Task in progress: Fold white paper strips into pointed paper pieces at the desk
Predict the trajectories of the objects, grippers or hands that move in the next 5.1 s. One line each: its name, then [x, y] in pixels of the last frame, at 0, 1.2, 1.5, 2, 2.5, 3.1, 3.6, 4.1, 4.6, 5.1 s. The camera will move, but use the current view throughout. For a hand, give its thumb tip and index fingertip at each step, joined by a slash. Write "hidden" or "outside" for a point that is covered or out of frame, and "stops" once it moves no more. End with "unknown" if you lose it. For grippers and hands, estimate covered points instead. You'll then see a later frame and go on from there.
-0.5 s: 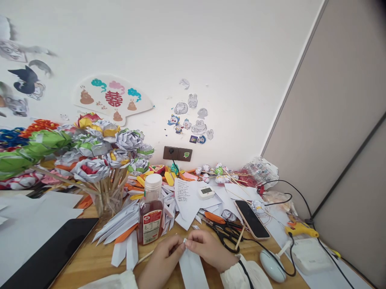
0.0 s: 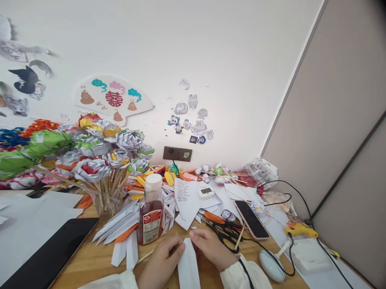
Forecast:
folded white paper strip: [189, 267] [189, 271] [188, 272] [186, 273] [186, 275] [187, 274] [186, 268] stops
left hand: [187, 242]/[183, 256] [188, 242]/[182, 257] [189, 242]/[183, 257] [188, 242]/[184, 257] [190, 244]/[184, 258] [188, 243]/[183, 258] [183, 238]/[180, 251] [181, 236]/[179, 247] [182, 236]/[179, 247] [183, 236]/[178, 250]

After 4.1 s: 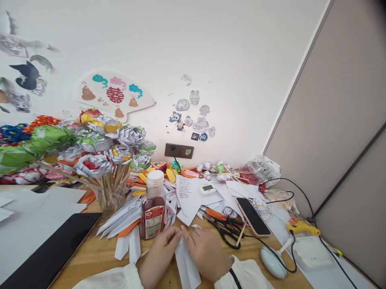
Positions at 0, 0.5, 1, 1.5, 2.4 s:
right hand: [191, 239]/[182, 226] [191, 242]/[181, 229] [186, 238]/[189, 248] stops

